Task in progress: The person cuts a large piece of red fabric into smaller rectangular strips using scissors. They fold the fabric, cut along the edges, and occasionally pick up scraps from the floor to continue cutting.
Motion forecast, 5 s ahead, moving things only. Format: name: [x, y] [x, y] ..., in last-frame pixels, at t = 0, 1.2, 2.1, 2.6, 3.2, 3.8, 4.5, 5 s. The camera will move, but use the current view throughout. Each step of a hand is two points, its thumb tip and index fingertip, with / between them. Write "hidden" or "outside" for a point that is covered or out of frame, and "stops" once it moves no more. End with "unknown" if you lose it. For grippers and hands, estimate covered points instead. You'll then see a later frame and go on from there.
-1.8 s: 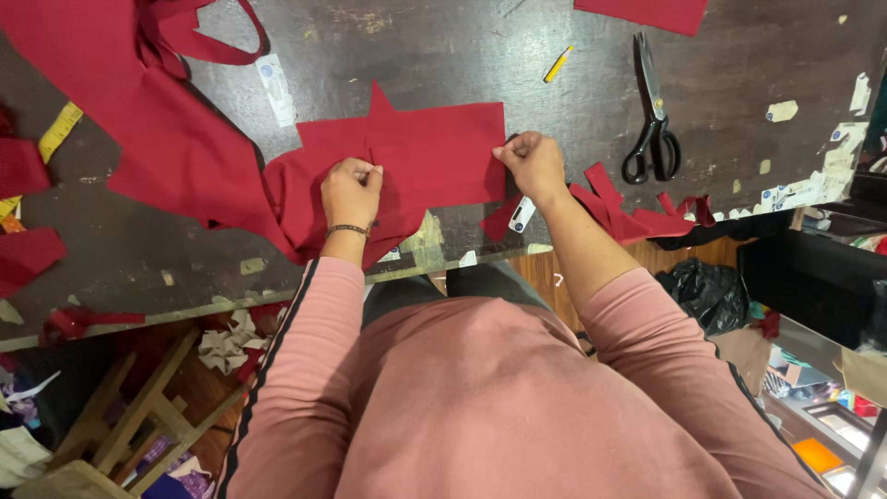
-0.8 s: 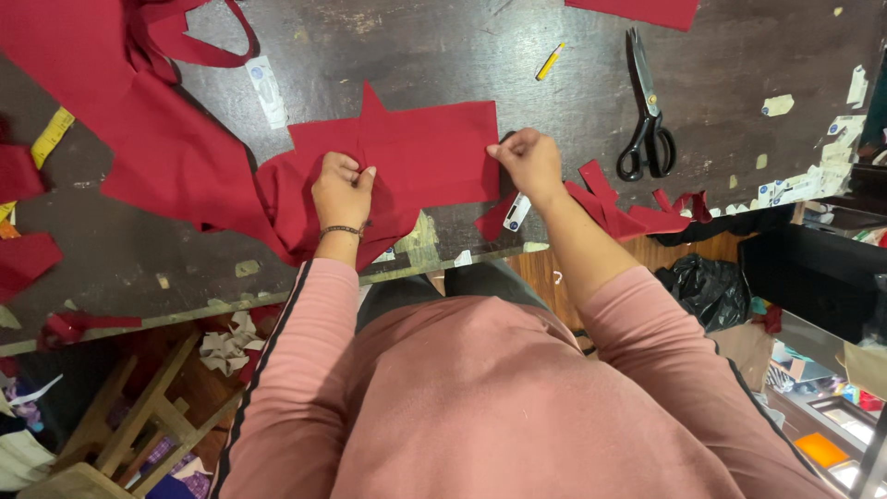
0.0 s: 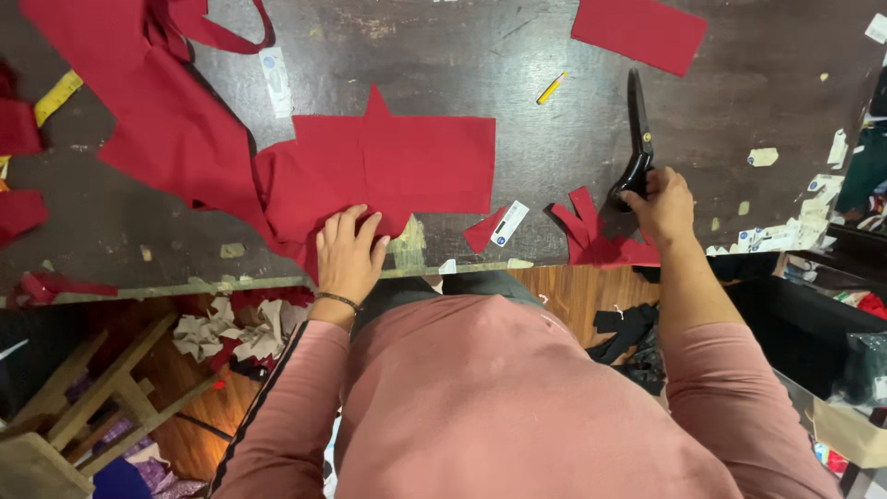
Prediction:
black tailor's scissors: [639, 150] [553, 201] [528, 200] [518, 199] [489, 201] [469, 207] [437, 209] [424, 224]
large red fabric piece: [201, 150] [337, 197] [337, 205] [339, 209] [336, 216] [333, 218] [324, 213] [299, 217]
left hand: [384, 239]/[378, 217] [479, 209]/[448, 224] [483, 213]/[455, 224] [483, 213]/[456, 224] [483, 214]/[455, 225] [482, 214]/[454, 226] [483, 216]/[454, 222] [409, 274]/[389, 243]
right hand: [627, 197]/[650, 180] [586, 214]/[589, 208] [561, 220]/[573, 206] [547, 220]/[562, 206] [517, 222]/[534, 207] [493, 226]/[513, 210] [459, 227]/[480, 215] [443, 247]/[470, 237]

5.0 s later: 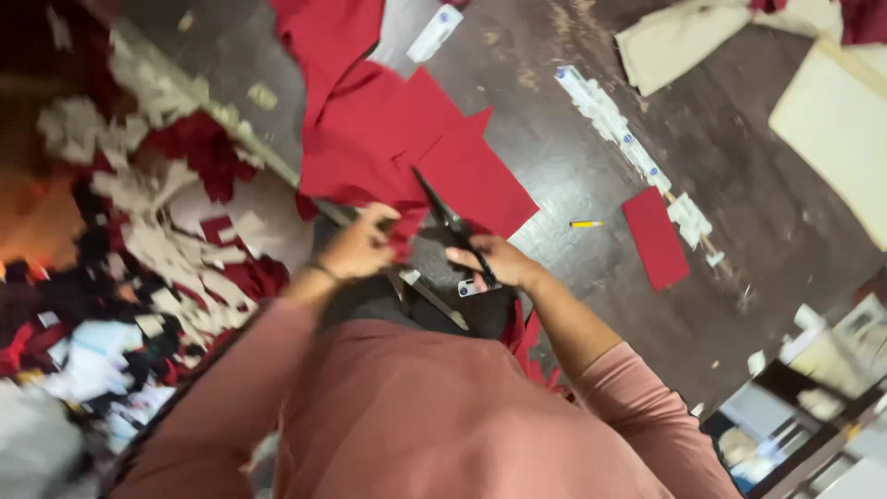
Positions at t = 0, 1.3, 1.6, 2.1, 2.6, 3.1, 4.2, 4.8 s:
black tailor's scissors: [453, 226] [375, 209] [383, 202] [393, 186] [408, 169] [424, 152] [533, 323] [489, 305]
large red fabric piece: [367, 132] outside outside outside outside outside [380, 20] [380, 20]
left hand: [389, 252]/[395, 217] [380, 150]/[411, 150] [377, 148]/[409, 148] [374, 148]/[407, 147] [374, 147]/[408, 145] [378, 142]/[407, 142] [470, 231]/[492, 216] [479, 219]/[516, 224]
right hand: [447, 255]/[468, 267] [337, 213]/[335, 234] [350, 202]/[345, 225] [356, 189]/[352, 214] [379, 162]/[372, 192] [392, 146]/[386, 177] [509, 337]/[511, 357] [465, 318]/[462, 336]

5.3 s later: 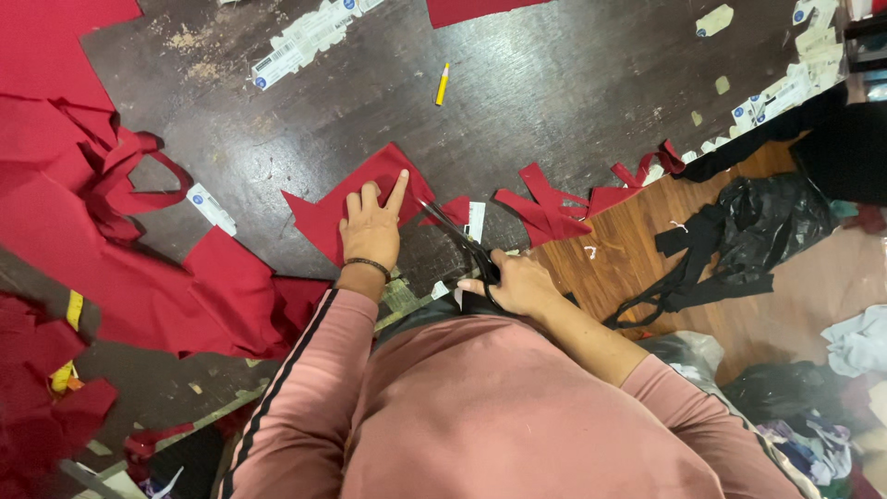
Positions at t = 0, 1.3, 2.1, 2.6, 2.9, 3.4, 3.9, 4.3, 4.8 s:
black tailor's scissors: [463, 240] [461, 229] [447, 214] [470, 222] [491, 211] [476, 188] [483, 183] [467, 184] [439, 193]
left hand: [394, 220]/[403, 177] [394, 220]/[403, 176] [394, 219]/[401, 173] [393, 233]/[413, 195] [393, 249]/[406, 215] [413, 260]/[407, 225] stops
right hand: [462, 284]/[494, 278] [458, 265]/[488, 266] [446, 250]/[475, 250] [462, 260]/[493, 261] [512, 248]/[534, 222] [507, 210]/[508, 182] [515, 195]/[515, 182] [501, 201]/[500, 184] [474, 211]/[475, 188]

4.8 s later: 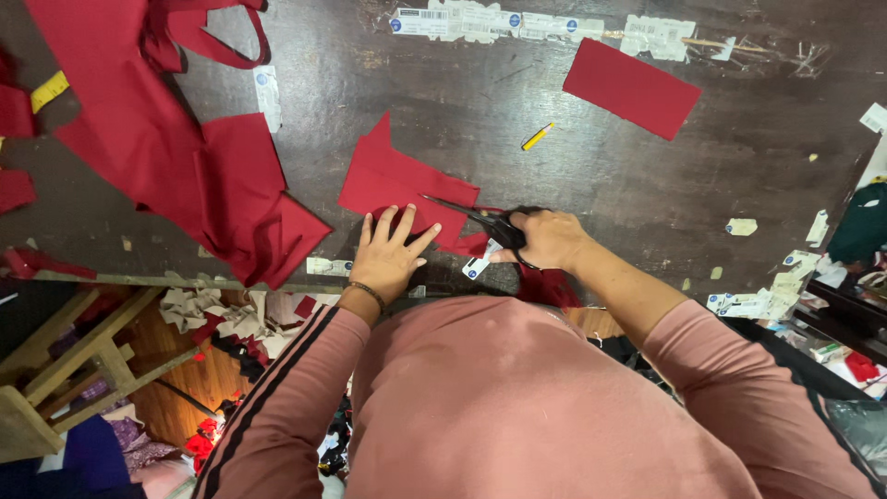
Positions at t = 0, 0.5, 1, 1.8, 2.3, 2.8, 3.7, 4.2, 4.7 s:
black tailor's scissors: [484, 219] [468, 212] [459, 207] [439, 199] [424, 193] [409, 181] [548, 196] [553, 208] [553, 208]
red fabric rectangle: [403, 201] [404, 203] [406, 204] [410, 205] [410, 204] [409, 201] [416, 204] [555, 186] [622, 70]
left hand: [422, 262]/[437, 229] [422, 262]/[436, 228] [420, 263]/[436, 228] [420, 264]/[432, 230] [420, 264]/[433, 230] [421, 263]/[433, 227] [371, 195]/[355, 186] [551, 152]/[547, 139] [569, 122]/[574, 103]
right hand: [505, 255]/[513, 234] [493, 247]/[496, 225] [484, 241]/[484, 220] [469, 234]/[464, 218] [445, 236]/[449, 218] [438, 215]/[437, 203] [554, 256]/[574, 228] [582, 199]/[586, 181] [627, 104]/[631, 88]

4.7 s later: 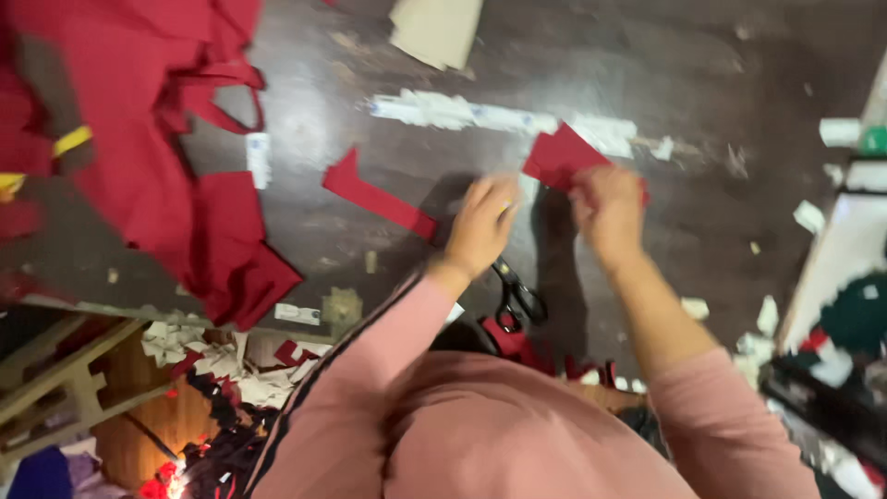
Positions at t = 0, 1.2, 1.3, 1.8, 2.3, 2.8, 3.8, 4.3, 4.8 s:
large red fabric piece: [152, 208] [198, 228] [175, 228] [257, 197] [292, 234] [304, 225] [292, 173] [282, 166] [107, 9]
red fabric rectangle: [575, 162] [605, 177] stops
left hand: [515, 206]/[518, 191] [94, 226]/[47, 207] [28, 236]/[13, 215] [177, 188]/[168, 149] [185, 234]/[184, 235] [211, 292]/[226, 243] [188, 218]/[188, 217] [183, 201]/[174, 197] outside
right hand: [573, 193]/[575, 180] [280, 319]/[257, 289] [299, 307]/[294, 290] [390, 254]/[395, 258] [468, 201]/[485, 211] [381, 216]/[368, 195] [372, 208]/[377, 190] [368, 110]/[368, 115] [595, 51]/[593, 23]

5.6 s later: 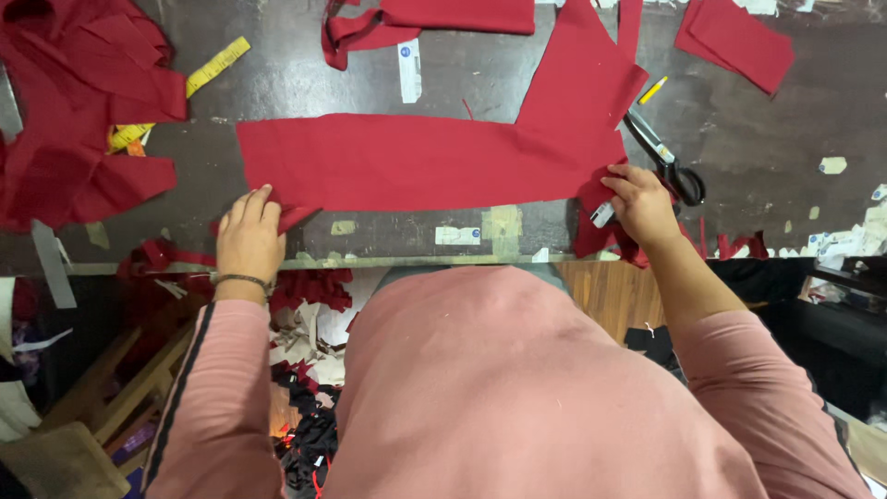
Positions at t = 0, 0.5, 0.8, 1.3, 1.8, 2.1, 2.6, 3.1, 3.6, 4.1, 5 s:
large red fabric piece: [450, 162] [428, 184] [432, 187] [431, 179] [426, 170] [431, 189] [432, 187] [425, 180] [430, 159] [430, 180] [452, 161]
left hand: [280, 230]/[275, 214] [262, 262]/[254, 243] [260, 264]/[256, 251] [239, 234]/[245, 219] [242, 236]/[235, 220] [257, 269]/[254, 254] [242, 272]/[240, 248] [225, 210]/[230, 213] [260, 196]/[232, 154] [254, 271]/[257, 255] [319, 199]/[298, 174]
right hand: [615, 191]/[602, 179] [599, 206]/[589, 201] [599, 210]/[589, 204] [610, 166]/[603, 162] [600, 172]/[604, 170] [602, 201]/[590, 197] [583, 230]/[574, 206] [606, 168]/[598, 165] [568, 149]/[583, 132] [609, 199]/[589, 199] [388, 209]/[381, 194]

